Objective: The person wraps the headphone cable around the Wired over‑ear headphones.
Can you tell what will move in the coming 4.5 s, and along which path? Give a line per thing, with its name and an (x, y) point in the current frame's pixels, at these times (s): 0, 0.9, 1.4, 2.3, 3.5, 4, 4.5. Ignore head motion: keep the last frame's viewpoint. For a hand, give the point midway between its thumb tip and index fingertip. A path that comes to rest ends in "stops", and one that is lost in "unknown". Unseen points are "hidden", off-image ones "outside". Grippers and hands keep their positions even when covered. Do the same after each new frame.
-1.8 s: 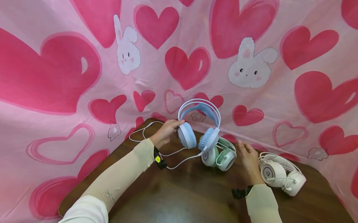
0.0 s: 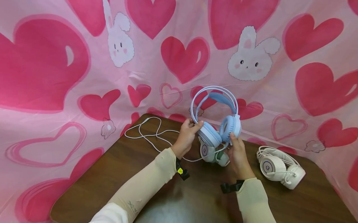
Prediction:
light blue wired over-ear headphones: (216, 120) (229, 126) (240, 130) (240, 140) (244, 147) (240, 146) (232, 143)
left hand: (201, 122) (210, 138) (209, 143) (215, 150) (215, 164) (212, 161) (204, 156)
right hand: (231, 132) (254, 128) (271, 127) (269, 130) (269, 135) (265, 136) (255, 139)

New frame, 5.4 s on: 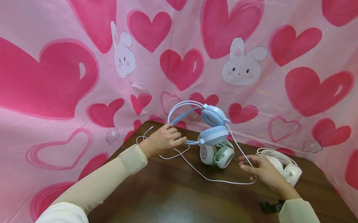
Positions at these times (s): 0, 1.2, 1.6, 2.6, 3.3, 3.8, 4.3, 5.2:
light blue wired over-ear headphones: (202, 124) (206, 145) (217, 159) (224, 168) (225, 167) (227, 151) (225, 140) (215, 126)
left hand: (182, 139) (181, 157) (187, 167) (191, 175) (189, 176) (194, 169) (197, 158) (194, 142)
right hand: (242, 165) (250, 142) (234, 141) (226, 141) (231, 138) (228, 141) (217, 145) (207, 155)

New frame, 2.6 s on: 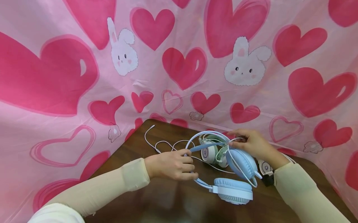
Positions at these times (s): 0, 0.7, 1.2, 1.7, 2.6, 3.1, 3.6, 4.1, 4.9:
light blue wired over-ear headphones: (227, 168) (228, 167) (230, 152) (228, 140) (218, 126) (209, 111) (204, 112) (200, 115) (202, 130)
left hand: (194, 175) (192, 176) (196, 169) (200, 158) (196, 142) (192, 126) (191, 125) (185, 128) (185, 141)
right hand: (229, 141) (233, 139) (231, 141) (219, 145) (209, 155) (204, 165) (204, 172) (207, 184) (221, 165)

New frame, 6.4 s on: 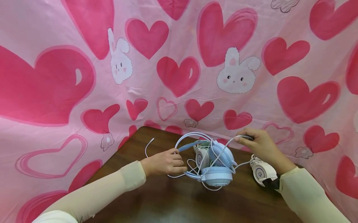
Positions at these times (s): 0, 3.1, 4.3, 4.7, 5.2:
light blue wired over-ear headphones: (209, 160) (218, 144) (210, 129) (207, 127) (201, 126)
left hand: (184, 170) (190, 159) (191, 144) (190, 141) (186, 140)
right hand: (236, 141) (218, 169) (197, 179) (198, 180) (199, 190)

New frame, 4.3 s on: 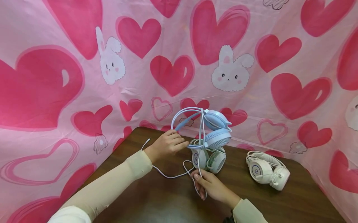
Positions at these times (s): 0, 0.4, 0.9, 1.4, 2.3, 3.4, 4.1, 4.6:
light blue wired over-ear headphones: (205, 128) (202, 127) (196, 126) (192, 129) (195, 142) (201, 159) (212, 174) (215, 176)
left hand: (186, 144) (185, 141) (181, 140) (176, 143) (175, 157) (177, 171) (182, 183) (182, 186)
right hand: (193, 179) (194, 180) (194, 190) (205, 181) (229, 155) (244, 141) (240, 134) (239, 130)

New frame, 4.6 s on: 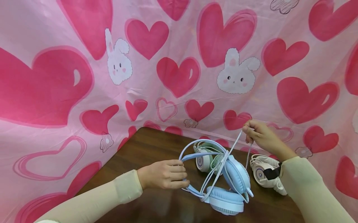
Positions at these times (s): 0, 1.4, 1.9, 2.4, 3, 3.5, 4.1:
light blue wired over-ear headphones: (220, 178) (220, 170) (224, 165) (228, 155) (227, 143) (224, 139) (220, 135)
left hand: (187, 186) (187, 182) (191, 178) (197, 171) (202, 162) (201, 156) (200, 152)
right hand: (245, 132) (234, 144) (273, 145) (222, 149) (214, 155) (210, 159) (207, 163)

